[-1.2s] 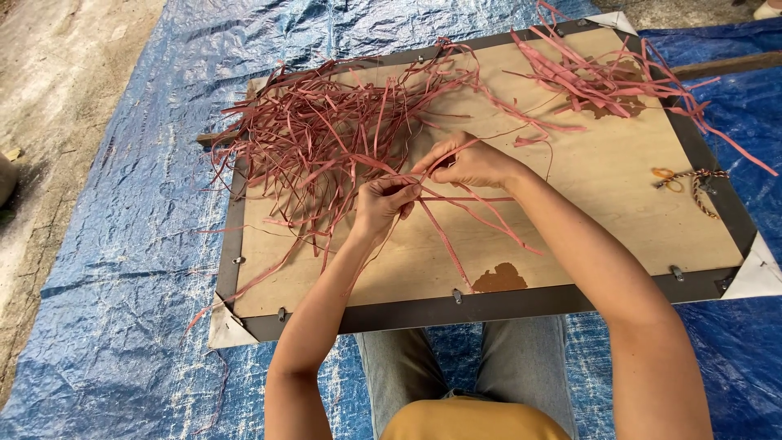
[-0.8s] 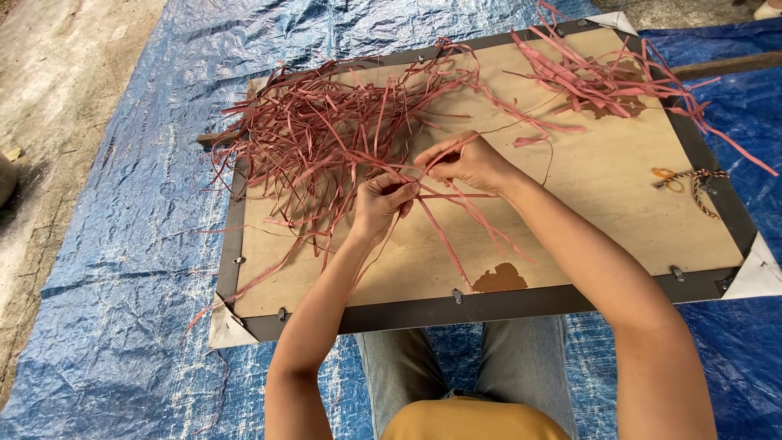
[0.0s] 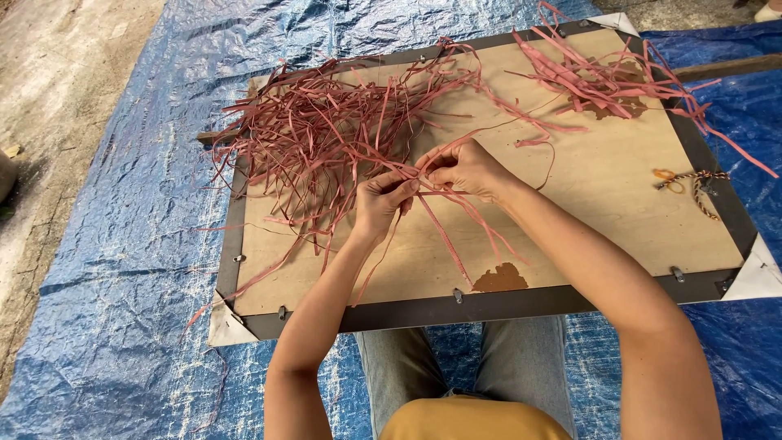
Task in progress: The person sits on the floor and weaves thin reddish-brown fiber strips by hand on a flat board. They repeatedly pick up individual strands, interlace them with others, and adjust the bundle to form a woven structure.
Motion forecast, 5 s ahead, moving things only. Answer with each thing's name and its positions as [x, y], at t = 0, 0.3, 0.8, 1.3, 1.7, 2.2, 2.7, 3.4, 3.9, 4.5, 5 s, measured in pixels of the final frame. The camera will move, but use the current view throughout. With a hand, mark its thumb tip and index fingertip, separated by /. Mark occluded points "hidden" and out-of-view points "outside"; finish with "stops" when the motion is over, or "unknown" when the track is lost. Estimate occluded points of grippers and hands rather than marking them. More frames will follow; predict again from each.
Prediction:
interlaced reddish fiber strips: [419, 181] [419, 182] [421, 182] [418, 181] [421, 183] [433, 192] [437, 197] [448, 195] [446, 201] [443, 203] [441, 205]
left hand: [419, 182]/[415, 185] [419, 182]/[415, 186] [420, 184]/[417, 186] [420, 183]/[417, 185] [422, 186]/[418, 188] [430, 193]/[424, 198] [436, 196]/[426, 203] [447, 196]/[443, 193] [445, 201]/[442, 195] [440, 203]/[438, 202] [435, 207]/[422, 184]
right hand: [427, 182]/[417, 166] [428, 186]/[419, 168] [430, 189]/[421, 176] [427, 175]/[426, 175] [429, 183]/[427, 179] [442, 193]/[437, 191] [443, 209]/[441, 196] [455, 196]/[452, 193] [458, 208]/[452, 201] [455, 213]/[454, 213] [455, 216]/[448, 207]

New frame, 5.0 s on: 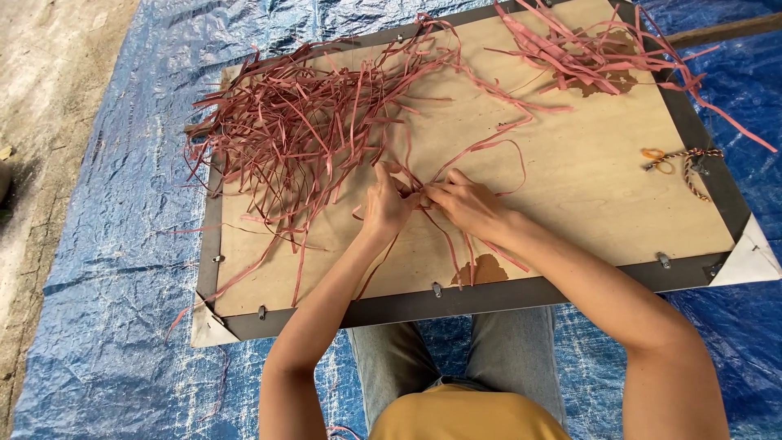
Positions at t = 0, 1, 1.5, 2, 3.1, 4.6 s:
left hand: [415, 198]/[399, 174] [410, 217]/[413, 211] [417, 214]/[414, 210] [411, 214]/[415, 196] [408, 218]/[420, 202] [404, 216]/[422, 199]
right hand: [436, 206]/[428, 197] [423, 215]/[432, 204] [427, 222]/[428, 203] [428, 226]/[427, 204] [435, 209]/[430, 199] [447, 217]/[432, 200]

